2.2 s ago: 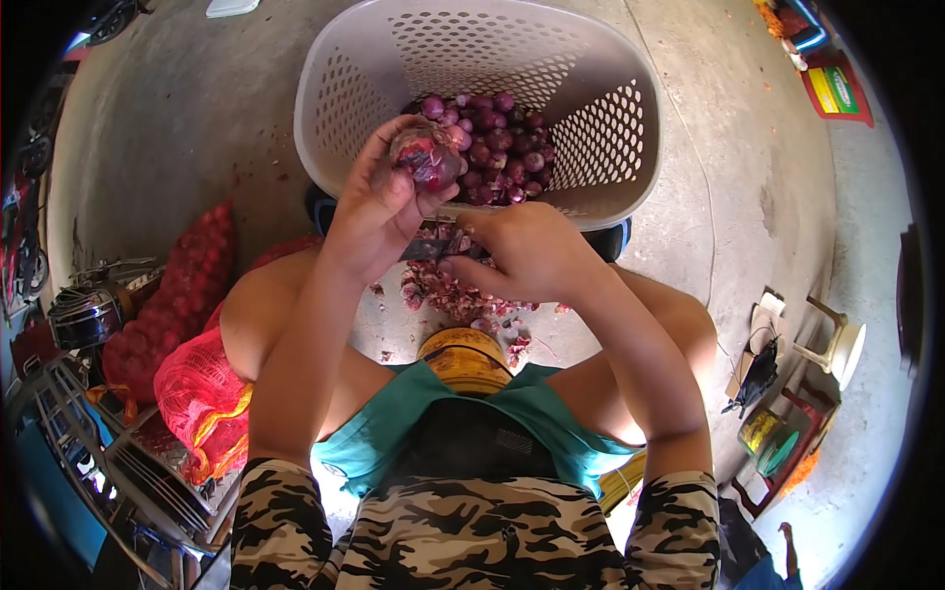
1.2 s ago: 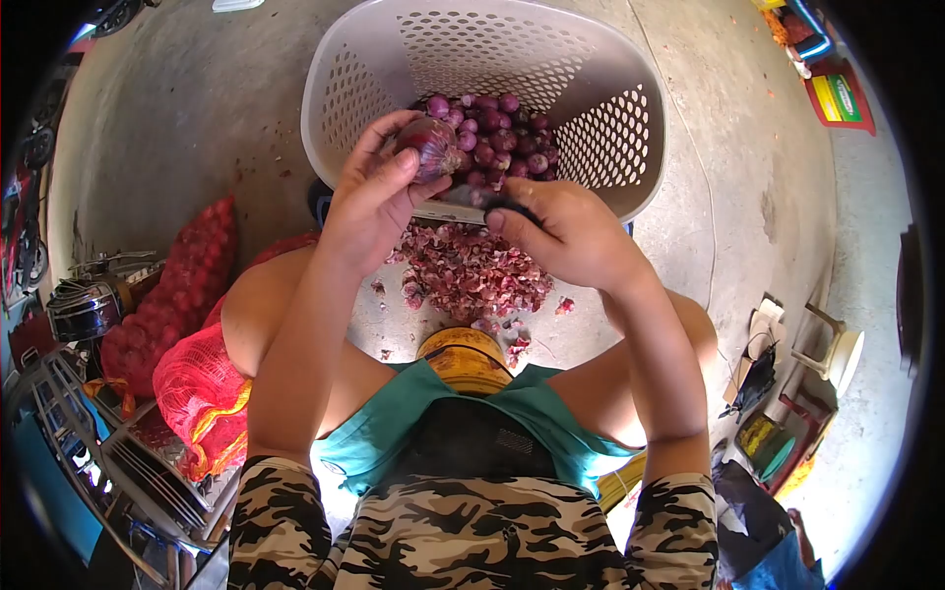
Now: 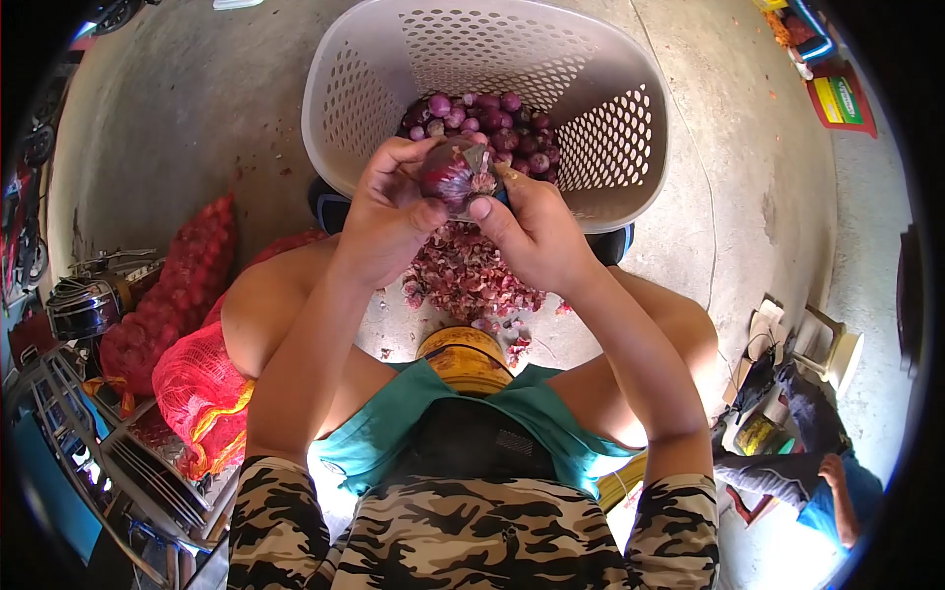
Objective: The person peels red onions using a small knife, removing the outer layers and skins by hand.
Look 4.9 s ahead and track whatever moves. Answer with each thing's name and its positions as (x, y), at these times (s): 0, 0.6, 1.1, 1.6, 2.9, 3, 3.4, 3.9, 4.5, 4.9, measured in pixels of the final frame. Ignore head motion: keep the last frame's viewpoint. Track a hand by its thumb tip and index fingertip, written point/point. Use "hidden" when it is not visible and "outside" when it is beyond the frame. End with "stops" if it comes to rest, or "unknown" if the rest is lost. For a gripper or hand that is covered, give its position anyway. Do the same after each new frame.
large red onion: (455, 174) (439, 156) (444, 170) (443, 172) (446, 180) (452, 184) (463, 187) stops
small blue-handled knife: (501, 195) (476, 205) (505, 258) (513, 210) (521, 190) (519, 195) (510, 195) (507, 198) (515, 197) (506, 194)
left hand: (432, 213)/(435, 134) (430, 199)/(415, 127) (427, 210)/(425, 123) (430, 207)/(439, 127) (434, 215)/(442, 132) (439, 219)/(446, 135) (455, 231)/(460, 142) stops
right hand: (466, 205)/(481, 204) (477, 213)/(483, 216) (499, 286)/(520, 266) (518, 226)/(525, 216) (511, 212)/(516, 198) (500, 213)/(516, 203) (481, 212)/(513, 206) (475, 220)/(513, 206) (483, 222)/(518, 202) (473, 214)/(513, 203)

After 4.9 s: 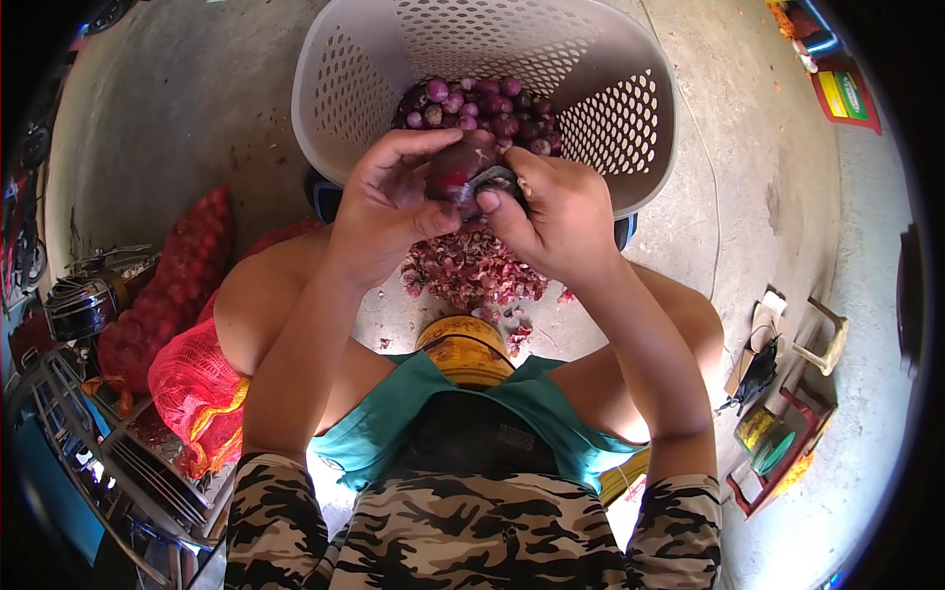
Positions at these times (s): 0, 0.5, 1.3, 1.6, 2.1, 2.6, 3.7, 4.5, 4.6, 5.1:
large red onion: (461, 176) (462, 178) (460, 176) (449, 168) (451, 173) (451, 169) (451, 176) (442, 170) (434, 166) (453, 175)
small blue-handled knife: (506, 181) (515, 190) (506, 185) (500, 198) (512, 181) (497, 178) (524, 180) (499, 198) (509, 176) (515, 157)
left hand: (446, 223)/(455, 130) (448, 227)/(453, 131) (444, 222)/(447, 128) (431, 211)/(430, 118) (442, 215)/(436, 123) (448, 223)/(424, 132) (443, 227)/(431, 129) (471, 233)/(420, 122) (465, 226)/(417, 118) (478, 235)/(453, 130)
right hand: (470, 203)/(514, 191) (482, 216)/(523, 198) (472, 207)/(518, 200) (471, 225)/(510, 199) (478, 210)/(521, 195) (466, 199)/(502, 195) (479, 204)/(525, 183) (466, 218)/(511, 202) (480, 195)/(521, 189) (486, 171)/(476, 136)

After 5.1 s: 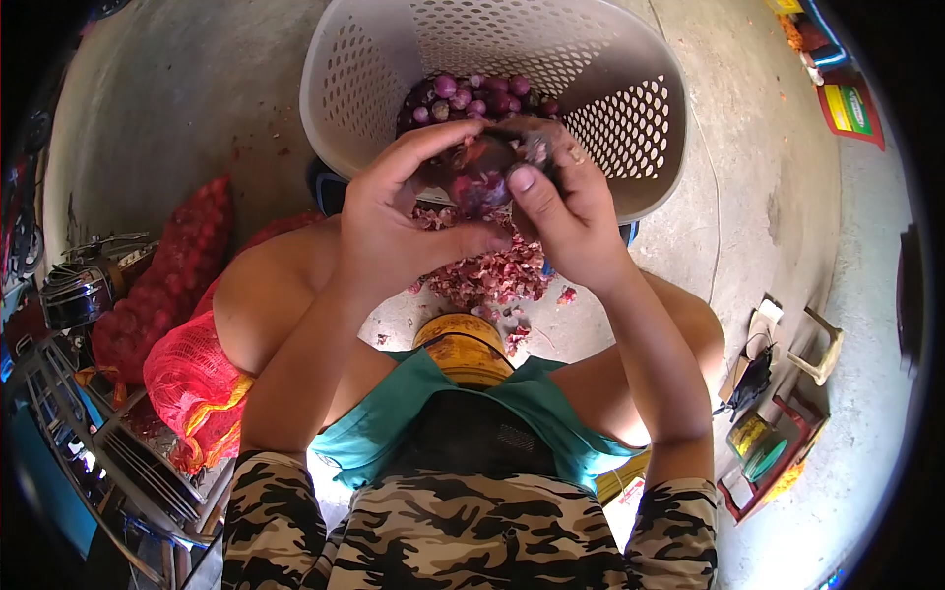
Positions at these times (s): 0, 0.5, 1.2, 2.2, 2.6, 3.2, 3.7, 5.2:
large red onion: (472, 174) (470, 170) (481, 195) (464, 150) (469, 160) (460, 165) (465, 162) (469, 168)
small blue-handled knife: (537, 159) (554, 155) (533, 180) (514, 255) (508, 239) (530, 178) (518, 181) (528, 177)
left hand: (496, 236)/(475, 127) (477, 220)/(463, 122) (489, 239)/(493, 149) (464, 194)/(439, 101) (463, 202)/(456, 114) (462, 211)/(461, 131) (464, 204)/(450, 124) (463, 208)/(462, 112)
right hand: (508, 172)/(498, 135) (536, 159)/(515, 132) (511, 205)/(532, 207) (494, 275)/(528, 240) (495, 259)/(516, 233) (519, 201)/(536, 182) (502, 206)/(521, 191) (528, 191)/(529, 182)

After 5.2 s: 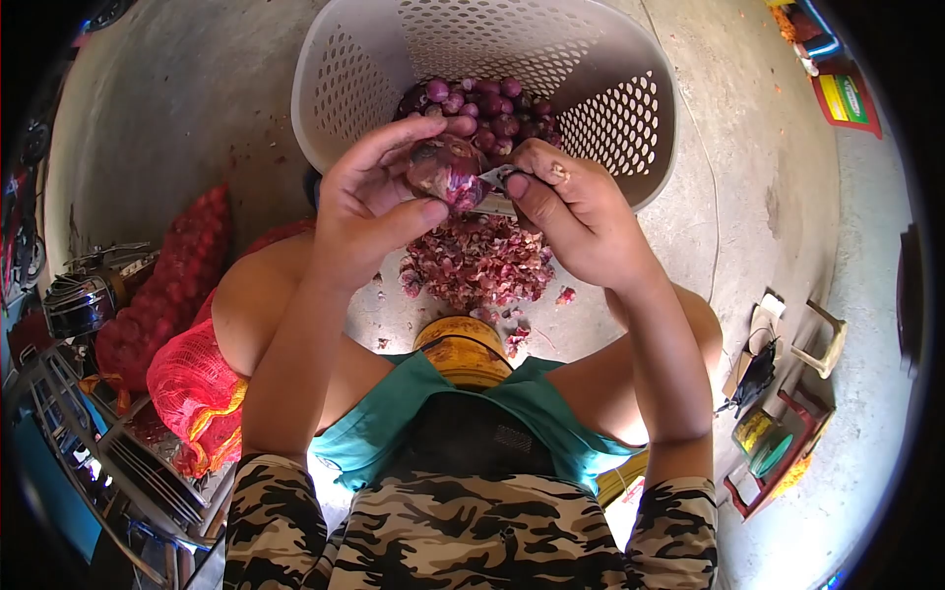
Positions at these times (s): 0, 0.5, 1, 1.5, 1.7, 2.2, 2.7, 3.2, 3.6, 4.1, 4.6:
large red onion: (447, 171) (456, 187) (452, 173) (433, 162) (433, 164) (445, 176) (456, 168) (440, 152) (447, 160) (442, 157) (451, 169)
small blue-handled knife: (508, 177) (521, 201) (521, 216) (526, 173) (543, 174) (535, 218) (556, 192) (517, 240) (589, 214) (522, 277) (548, 209)
left hand: (442, 211)/(439, 117) (454, 229)/(462, 138) (457, 233)/(432, 131) (448, 197)/(432, 128) (448, 200)/(432, 132) (451, 205)/(445, 140) (466, 212)/(460, 128) (446, 194)/(428, 107) (450, 200)/(443, 122) (445, 200)/(436, 119) (451, 210)/(451, 131)
right hand: (508, 191)/(509, 182) (481, 233)/(532, 211) (479, 241)/(513, 212) (493, 189)/(495, 190) (491, 190)/(513, 180) (478, 218)/(496, 168) (499, 186)/(502, 171) (484, 230)/(486, 212) (515, 210)/(532, 182) (506, 303)/(501, 277) (486, 214)/(503, 176)

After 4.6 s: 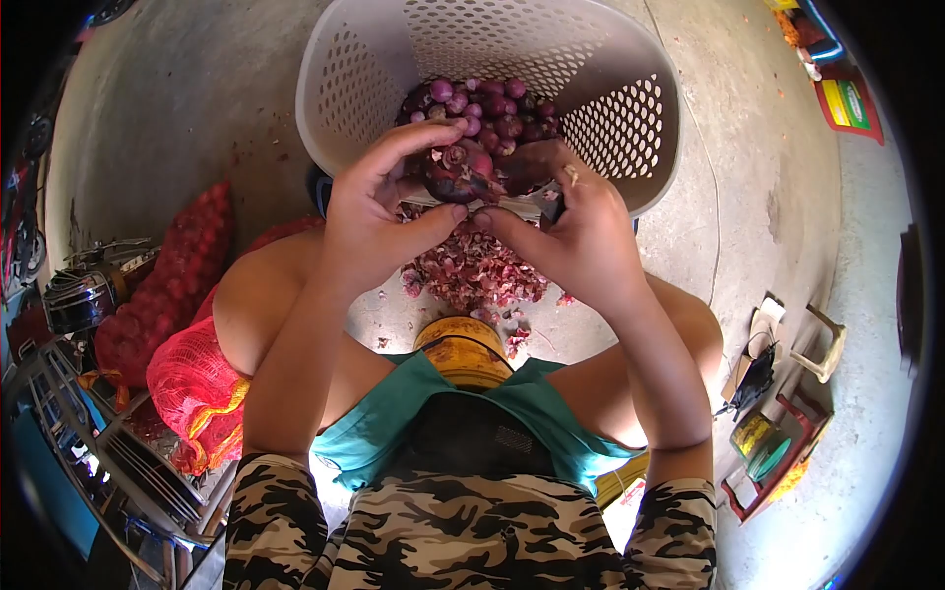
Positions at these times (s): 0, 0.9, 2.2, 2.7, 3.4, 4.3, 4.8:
small blue-handled knife: (554, 211) (587, 207) (529, 163) (522, 172) (501, 186) (510, 182) (503, 172)
left hand: (457, 211)/(458, 132) (461, 218)/(472, 147) (447, 212)/(456, 123) (436, 213)/(444, 116) (437, 199)/(436, 113) (435, 213)/(447, 120) (456, 219)/(455, 124)
right hand: (493, 215)/(510, 178) (524, 206)/(529, 181) (530, 182)/(516, 162) (515, 195)/(509, 165) (482, 207)/(485, 187) (493, 193)/(488, 218) (491, 187)/(489, 197)

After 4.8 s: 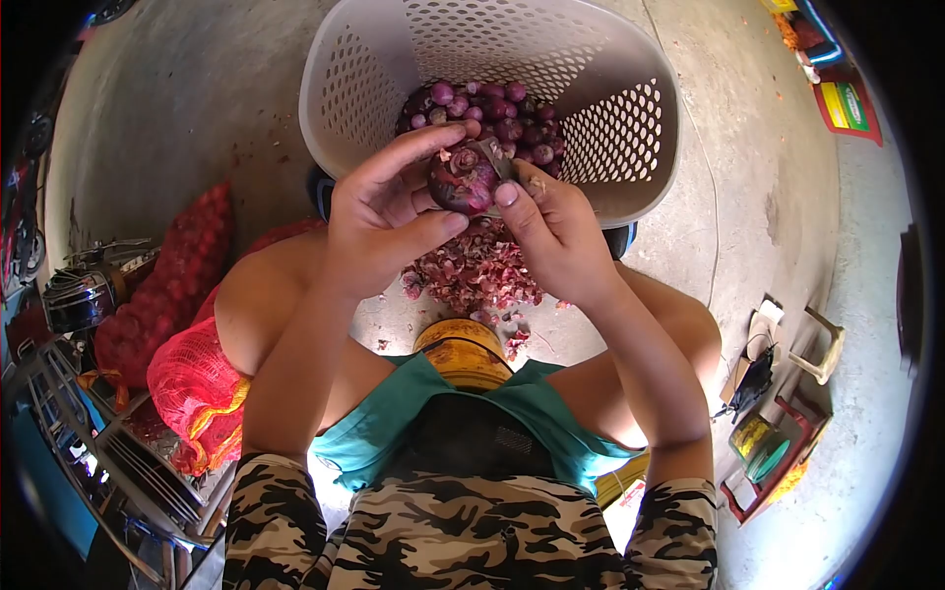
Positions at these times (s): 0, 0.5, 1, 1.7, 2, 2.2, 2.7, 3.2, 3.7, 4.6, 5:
large red onion: (464, 178) (459, 171) (462, 173) (451, 158) (447, 166) (454, 173) (463, 179) (463, 178) (442, 155) (442, 159) (447, 161)
small blue-handled knife: (505, 176) (513, 167) (512, 164) (499, 260) (527, 188) (519, 185) (516, 182) (514, 190) (500, 241) (481, 181) (475, 181)
left hand: (459, 221)/(458, 128) (451, 214)/(451, 118) (458, 215)/(454, 122) (436, 194)/(438, 109) (434, 199)/(437, 113) (435, 213)/(446, 121) (459, 223)/(449, 129) (464, 228)/(453, 128) (447, 196)/(420, 109) (457, 193)/(423, 131) (440, 178)/(439, 140)
right hand: (493, 190)/(491, 200) (505, 177)/(510, 197) (505, 175)/(519, 194) (485, 290)/(507, 253) (494, 211)/(522, 207) (487, 202)/(515, 196) (487, 200)/(486, 203) (481, 213)/(521, 218) (496, 267)/(512, 236) (492, 223)/(504, 203) (487, 214)/(497, 198)

